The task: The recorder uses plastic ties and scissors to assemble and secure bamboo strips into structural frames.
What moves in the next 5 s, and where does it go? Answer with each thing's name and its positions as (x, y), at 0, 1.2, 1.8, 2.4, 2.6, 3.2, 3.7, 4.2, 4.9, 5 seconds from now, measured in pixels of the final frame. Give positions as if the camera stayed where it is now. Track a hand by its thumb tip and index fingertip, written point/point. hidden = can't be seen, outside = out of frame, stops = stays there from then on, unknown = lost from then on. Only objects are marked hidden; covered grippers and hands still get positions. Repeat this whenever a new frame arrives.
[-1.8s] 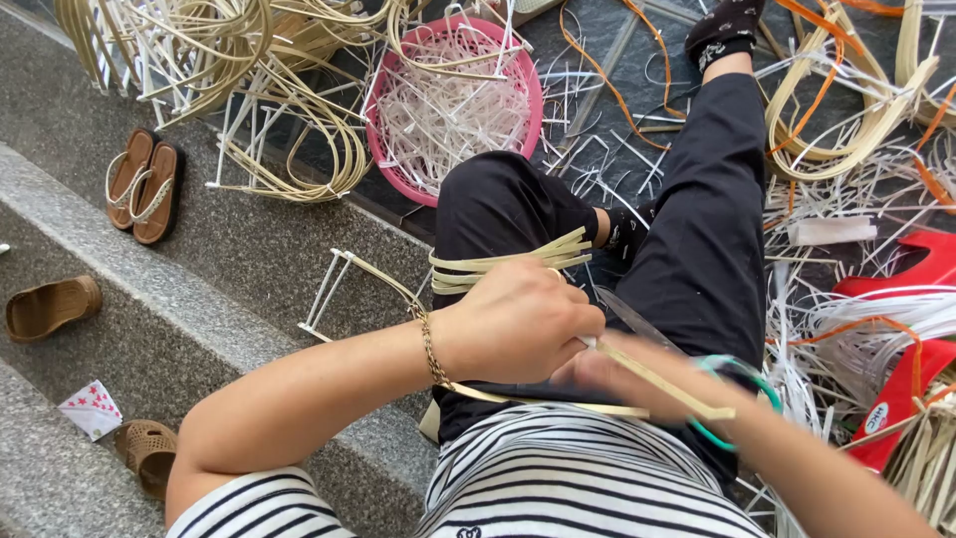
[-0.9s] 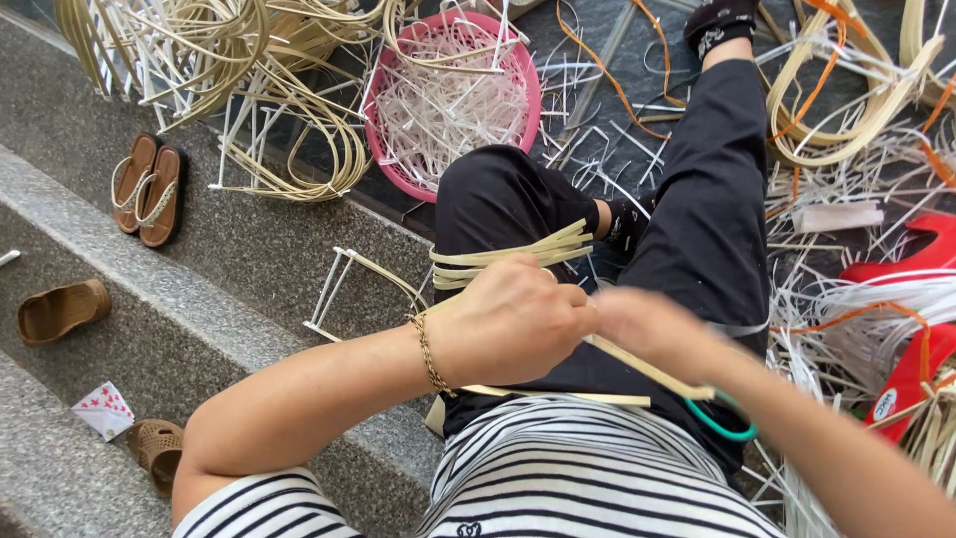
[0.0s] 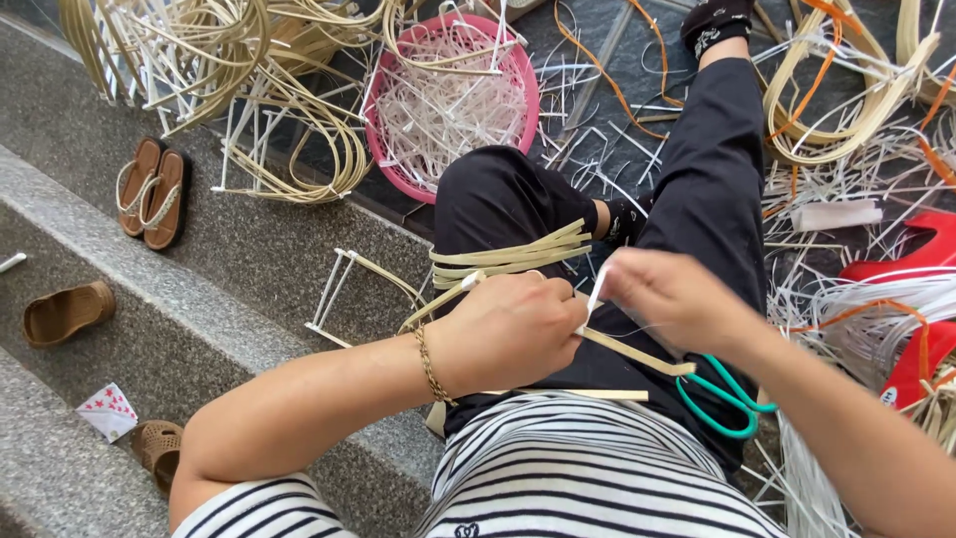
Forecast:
U-shaped bamboo frame with white-wrapped crossbar: (523, 332) (511, 330) (502, 326) (500, 332) (496, 328) stops
white plastic tie: (599, 287) (598, 299) (586, 362) (702, 302) (587, 351) (596, 347) (610, 324) (585, 363) (609, 341) (596, 362)
left hand: (576, 336)/(561, 330) (575, 348)/(564, 338) (565, 326)/(555, 326) (571, 351)/(565, 341) (562, 327)/(554, 326) (563, 368)/(558, 360) (566, 335)/(553, 329) (566, 331)/(556, 326) (568, 347)/(557, 343) (578, 340)/(566, 335)
right hand: (607, 276)/(607, 298) (606, 294)/(605, 314) (606, 414)/(584, 410) (587, 322)/(589, 332) (608, 384)/(600, 379) (602, 344)/(605, 348) (623, 335)/(613, 339) (611, 397)/(601, 389) (621, 346)/(624, 347) (608, 401)/(601, 396)

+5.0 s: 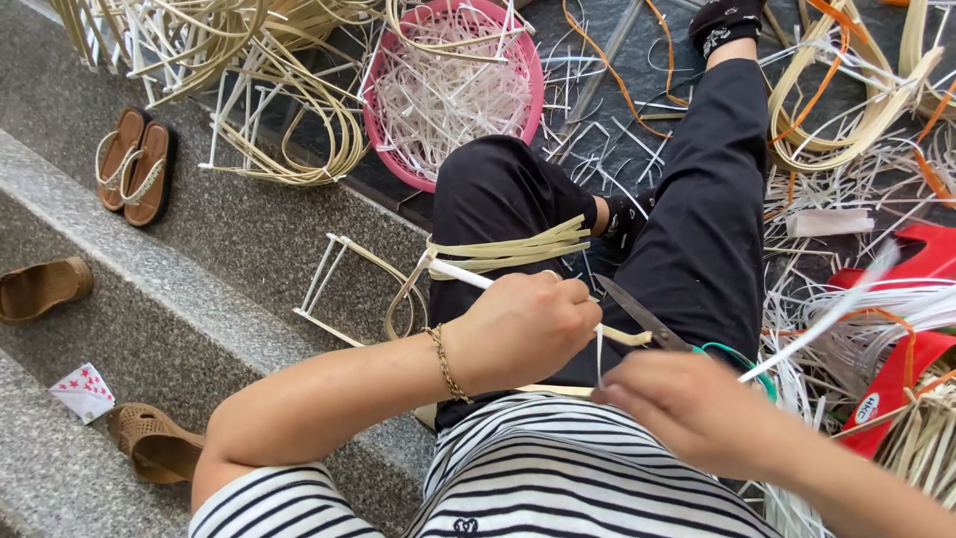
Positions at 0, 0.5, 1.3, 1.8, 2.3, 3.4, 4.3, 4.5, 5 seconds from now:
U-shaped bamboo frame with white-wrapped crossbar: (493, 321) (492, 319) (492, 314) (487, 311) (482, 316) (497, 325) (464, 329) stops
white plastic tie: (600, 359) (594, 348) (599, 342) (609, 309) (708, 218) (628, 190) (574, 252) (658, 210) (569, 374)
left hand: (584, 336)/(572, 331) (590, 348)/(578, 342) (591, 348)/(581, 340) (596, 346)/(569, 337) (583, 304)/(581, 294) (569, 307)/(589, 295) (553, 304)/(555, 308) (583, 306)/(571, 301) (552, 301)/(553, 293)
right hand: (613, 399)/(604, 393) (593, 380)/(578, 377) (591, 356)/(582, 369) (614, 306)/(622, 328) (601, 290)/(597, 272) (588, 323)/(574, 284) (569, 325)/(539, 330) (591, 267)/(581, 264) (552, 360)/(552, 338)

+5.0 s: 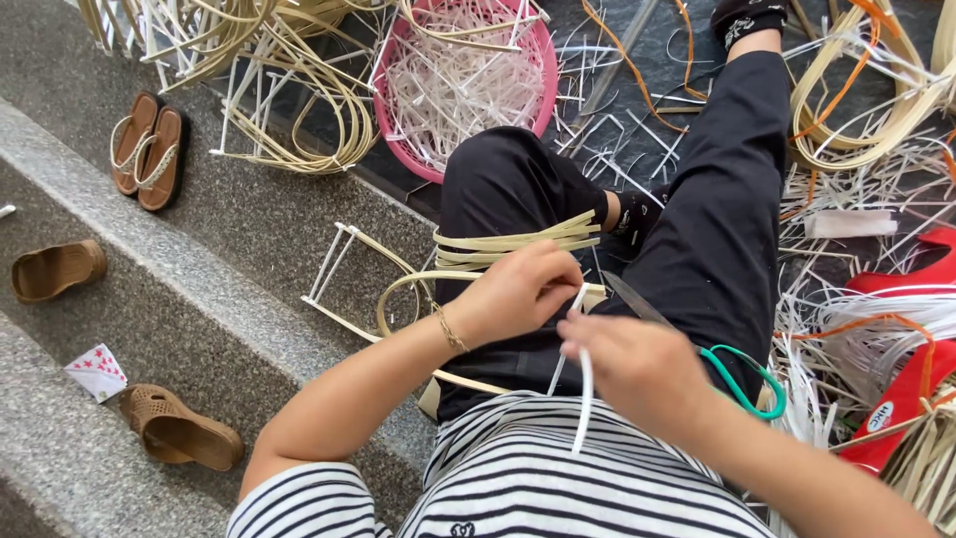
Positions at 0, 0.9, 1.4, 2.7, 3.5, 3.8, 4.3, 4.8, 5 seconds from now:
U-shaped bamboo frame with white-wrapped crossbar: (478, 311) (500, 301) (494, 290) (488, 311) (491, 309) (489, 314) (486, 322) stops
white plastic tie: (586, 366) (663, 220) (609, 333) (608, 263) (611, 303) (610, 309) (587, 312) (591, 317) (597, 327)
left hand: (570, 291)/(571, 283) (593, 318)/(608, 308) (600, 299)/(592, 283) (602, 323)/(596, 313) (605, 327)/(595, 314) (604, 324)/(596, 304) (584, 329)/(595, 303) (576, 320)/(597, 306) (579, 330)/(602, 319)
right hand: (569, 351)/(569, 328) (627, 253)/(612, 269) (624, 352)/(604, 316) (623, 272)/(590, 289) (626, 322)/(628, 298) (623, 312)/(616, 290) (608, 311)/(596, 299) (587, 320)/(582, 314) (589, 330)/(590, 335)

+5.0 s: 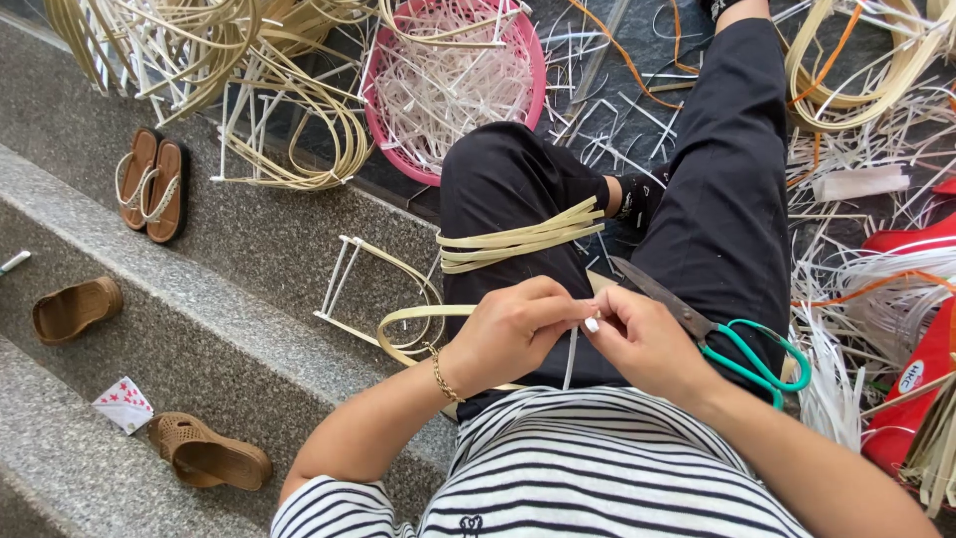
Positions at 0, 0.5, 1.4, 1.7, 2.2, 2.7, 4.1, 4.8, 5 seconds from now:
U-shaped bamboo frame with white-wrapped crossbar: (478, 326) (498, 287) (479, 201) (525, 207) (593, 262) (375, 249) hidden hidden hidden
green-handled scissors: (711, 332) (720, 333) (717, 377) (703, 352) (712, 340) stops
long curved bamboo strip: hidden hidden hidden hidden hidden hidden (438, 366) (491, 336) (491, 336)
left hand: (572, 324)/(592, 310) (560, 298)/(573, 273) (579, 318)/(576, 310) (378, 135)/(383, 98) (445, 194)/(468, 161) (256, 228)/(274, 203) (457, 205)/(469, 176) (517, 212)/(518, 190) (489, 220)/(487, 203)
right hand: (586, 323)/(588, 328) (713, 363)/(736, 320) (703, 414)/(708, 350) (705, 388)/(723, 334) (720, 304)/(677, 323) (604, 270)/(590, 244) (543, 381)/(533, 369) (750, 237)/(745, 232) (756, 225)/(757, 221)

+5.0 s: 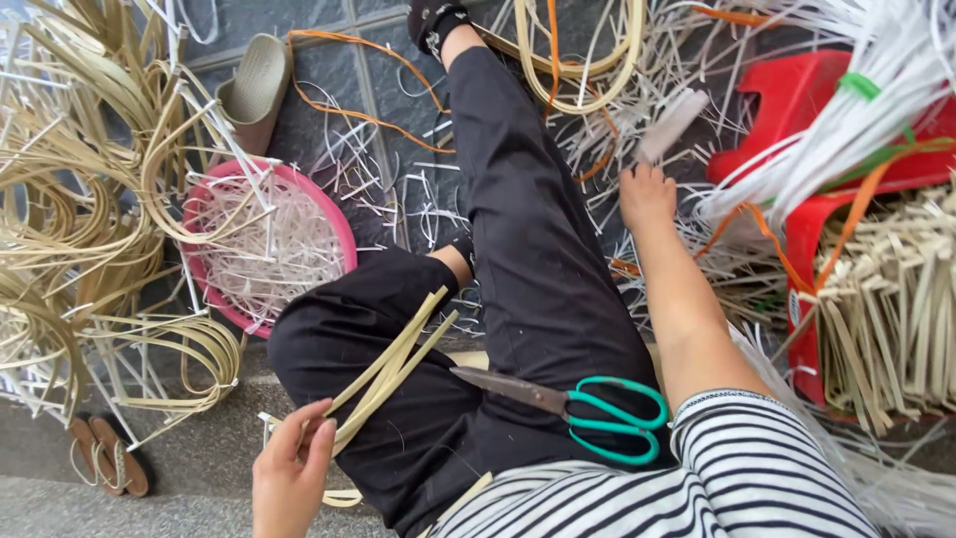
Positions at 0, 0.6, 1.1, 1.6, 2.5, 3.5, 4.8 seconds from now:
long curved bamboo strip: (456, 505) (456, 505) (317, 515) outside outside outside outside
short bamboo crosspiece with bent ends: hidden (646, 151) (404, 392) (446, 472) (472, 509) outside (446, 523)
left hand: (330, 425)/(325, 402) (347, 427)/(335, 399) (427, 511)/(397, 501) (365, 531)/(320, 484) outside (390, 533)/(395, 512) (408, 491)/(405, 484)
right hand: (628, 184)/(628, 178) (664, 179)/(662, 180) (408, 350)/(400, 374) (433, 457)/(428, 462) (466, 520)/(473, 523) (422, 503)/(419, 487) (450, 452)/(434, 444)

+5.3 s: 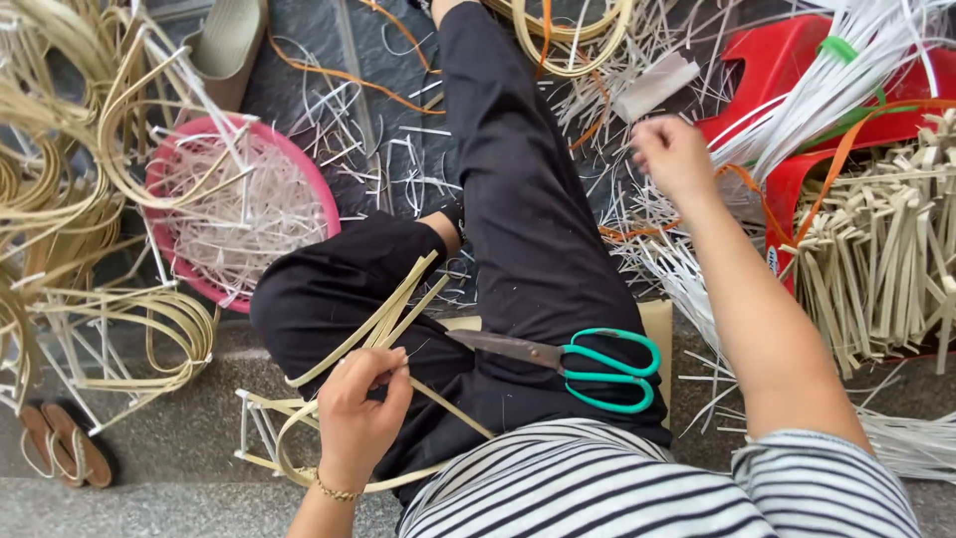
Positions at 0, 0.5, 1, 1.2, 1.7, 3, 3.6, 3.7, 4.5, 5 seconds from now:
long curved bamboo strip: (291, 441) (291, 431) (290, 468) (291, 499) (299, 487) (285, 507) (291, 493) (289, 490) (295, 497) (306, 478)
short bamboo crosspiece with bent ends: (445, 403) (453, 397) (462, 407) (470, 436) (463, 441) (451, 467) (465, 445) (465, 443) (478, 454) (469, 430)
white plastic tie: hidden hidden hidden (439, 174) (499, 258) (415, 300) (506, 309) (531, 307) (373, 199) (482, 324)
left hand: (401, 365)/(398, 358) (411, 356)/(408, 346) (421, 362)/(414, 357) (434, 384)/(428, 385) (439, 390)/(434, 387) (441, 409)/(425, 397) (453, 403)/(449, 396) (463, 405)/(453, 395) (486, 407)/(463, 418) (448, 379)/(457, 363)
right hand: (634, 134)/(628, 135) (701, 82)/(690, 87) unknown

